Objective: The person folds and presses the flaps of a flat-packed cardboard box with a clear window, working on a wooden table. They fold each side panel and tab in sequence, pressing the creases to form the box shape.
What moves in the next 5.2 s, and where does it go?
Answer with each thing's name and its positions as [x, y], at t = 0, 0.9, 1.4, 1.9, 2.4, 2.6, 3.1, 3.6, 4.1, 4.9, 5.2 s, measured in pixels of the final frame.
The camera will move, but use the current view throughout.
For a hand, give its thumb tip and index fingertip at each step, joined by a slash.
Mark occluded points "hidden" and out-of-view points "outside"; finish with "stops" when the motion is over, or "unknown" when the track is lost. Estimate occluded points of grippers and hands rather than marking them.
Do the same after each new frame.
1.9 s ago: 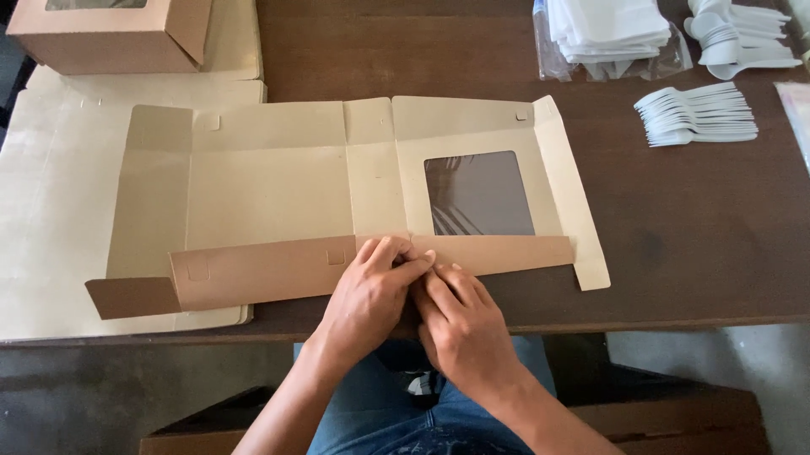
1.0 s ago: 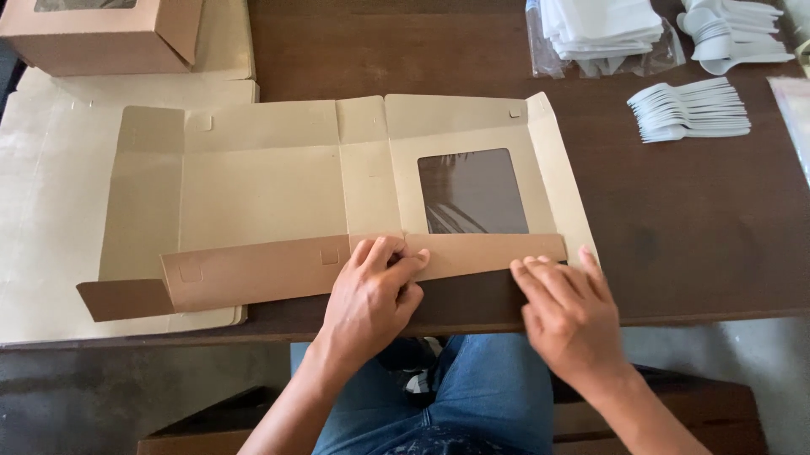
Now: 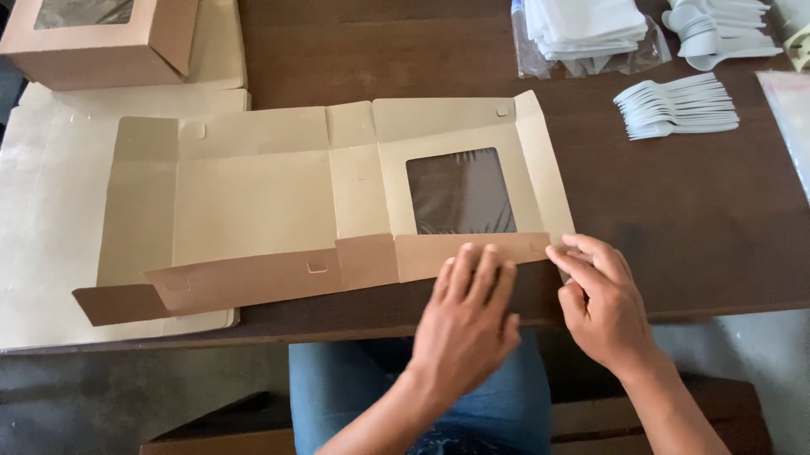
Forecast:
left hand: [519, 318]/[509, 261] [537, 310]/[540, 248] [475, 320]/[474, 266] [419, 332]/[411, 276] [414, 333]/[405, 280] [406, 349]/[392, 291] [132, 317]/[72, 297] [169, 299]/[130, 272] [560, 320]/[546, 271] [546, 274]/[533, 256] [545, 275]/[532, 244]
right hand: [574, 275]/[553, 248] [574, 281]/[549, 244] [575, 278]/[548, 245] [573, 278]/[548, 245] [569, 278]/[548, 246] [566, 278]/[547, 245] [560, 278]/[549, 244] [553, 294]/[555, 249] [578, 315]/[559, 269] [564, 262]/[573, 263] [558, 263]/[573, 255]

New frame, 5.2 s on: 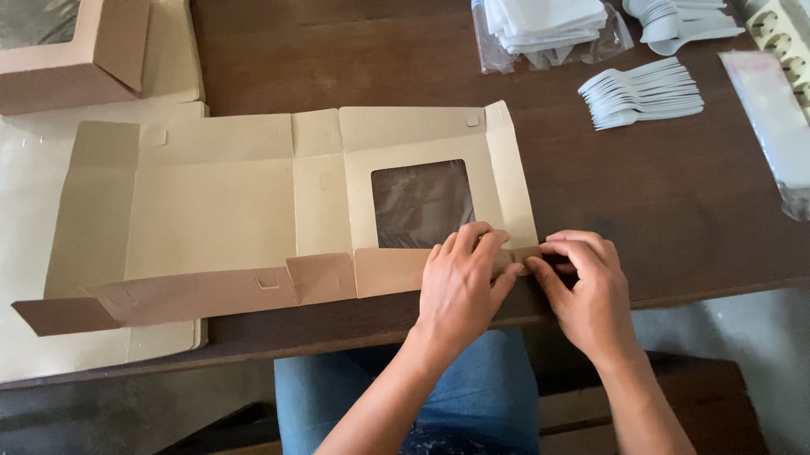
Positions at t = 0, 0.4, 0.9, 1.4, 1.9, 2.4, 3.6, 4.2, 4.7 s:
left hand: [516, 270]/[502, 240] [505, 262]/[513, 254] [485, 264]/[514, 251] [485, 264]/[515, 253] [484, 264]/[512, 253] [486, 265]/[513, 252] [485, 267]/[512, 252] [441, 292]/[472, 253] [226, 325]/[212, 305]
right hand: [529, 257]/[543, 249] [532, 257]/[536, 250] [549, 286]/[519, 273] [548, 285]/[526, 273] [567, 279]/[548, 272] [542, 291]/[530, 273] [539, 289]/[534, 267] [546, 286]/[547, 263] [551, 280]/[558, 246]

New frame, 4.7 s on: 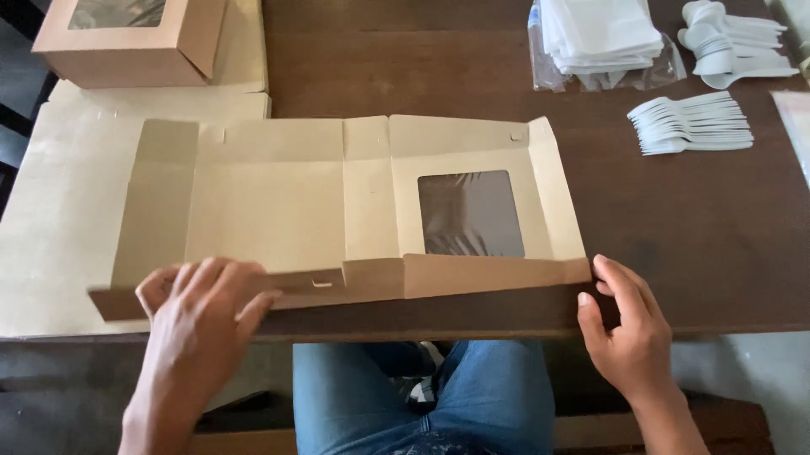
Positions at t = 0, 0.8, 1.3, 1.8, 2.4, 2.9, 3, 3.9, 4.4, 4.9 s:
flat cardboard box with clear window: [346, 215] [405, 285] [482, 268] [501, 300] [526, 265] [484, 263] [458, 265] [446, 267] stops
left hand: [275, 305]/[264, 285] [510, 395]/[488, 306] [304, 331]/[366, 269] [380, 365]/[408, 336] [466, 350]/[480, 344] [472, 383]/[479, 355] [389, 360]/[405, 340] [268, 301]/[269, 307] [290, 293]/[287, 290] [284, 291]/[282, 267]

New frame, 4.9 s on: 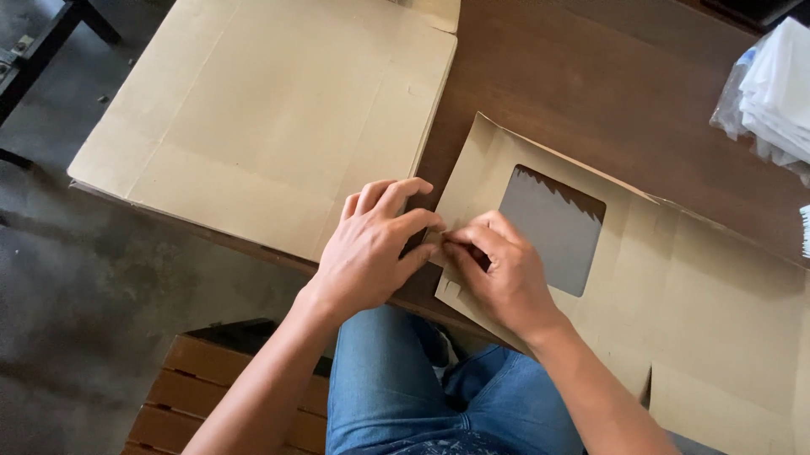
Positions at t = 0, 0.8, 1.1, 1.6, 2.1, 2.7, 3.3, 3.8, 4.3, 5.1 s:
flat cardboard box with clear window: [658, 301] [663, 302] [663, 302] [665, 302] [665, 302] [669, 297] [671, 301] [674, 307] [685, 311] [680, 309]
left hand: [432, 256]/[436, 229] [445, 268]/[435, 238] [448, 267]/[435, 237] [433, 259]/[437, 240] [447, 266]/[436, 240] [433, 260]/[436, 236] [441, 260]/[436, 240] [426, 243]/[453, 246] [452, 285]/[458, 271] [467, 257]/[467, 241]
right hand: [445, 247]/[445, 242] [450, 253]/[451, 251] [454, 252]/[453, 252] [456, 252]/[454, 252] [475, 246]/[460, 226] [494, 239]/[479, 220] [524, 252]/[507, 234] [572, 412]/[592, 340] [606, 349]/[589, 330] [595, 316]/[621, 280]

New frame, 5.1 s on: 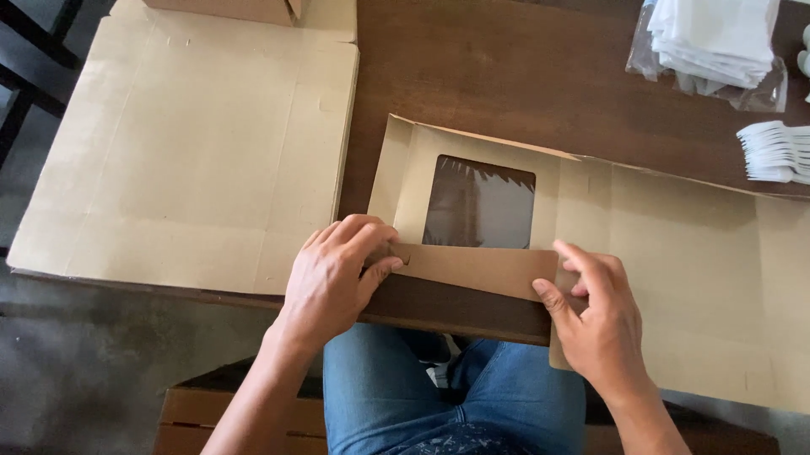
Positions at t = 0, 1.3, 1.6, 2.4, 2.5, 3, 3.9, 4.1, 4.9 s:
left hand: [396, 259]/[394, 243] [463, 340]/[467, 270] [476, 347]/[485, 277] [520, 367]/[545, 299] [527, 362]/[548, 296] [530, 344]/[550, 297] [474, 342]/[469, 281] [458, 337]/[445, 277] [425, 334]/[400, 266]
right hand: [540, 288]/[558, 247] [535, 290]/[511, 281] [541, 295]/[520, 291] [573, 284]/[547, 287] [571, 285]/[546, 288] [565, 286]/[542, 286] [536, 299]/[522, 283] stops

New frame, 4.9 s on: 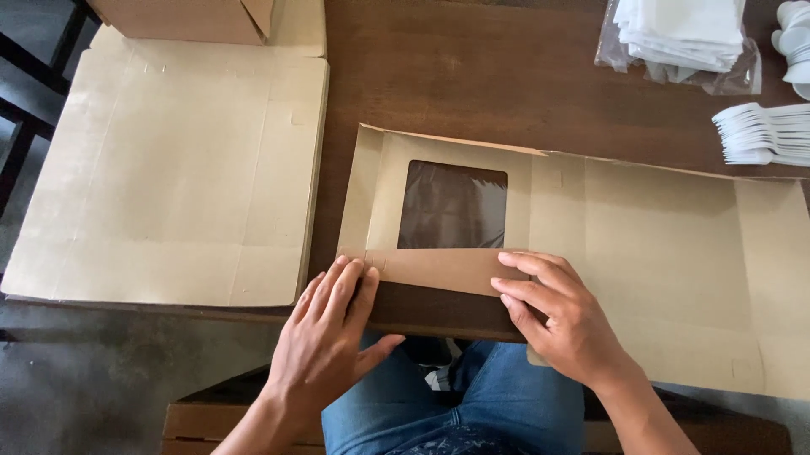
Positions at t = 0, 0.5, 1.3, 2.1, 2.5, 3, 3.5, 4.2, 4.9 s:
left hand: [402, 337]/[372, 271] [352, 299]/[370, 261] [353, 288]/[367, 258] [342, 298]/[368, 258] [375, 298]/[371, 263] [387, 308]/[373, 268] [477, 329]/[464, 281] [504, 337]/[505, 289] [400, 318]/[392, 278]
right hand: [506, 297]/[494, 281] [422, 315]/[405, 281] [377, 307]/[372, 281] [425, 316]/[414, 282] [476, 320]/[469, 291] [526, 321]/[515, 302] [545, 315]/[521, 291] [556, 315]/[532, 283] [549, 319]/[531, 285]

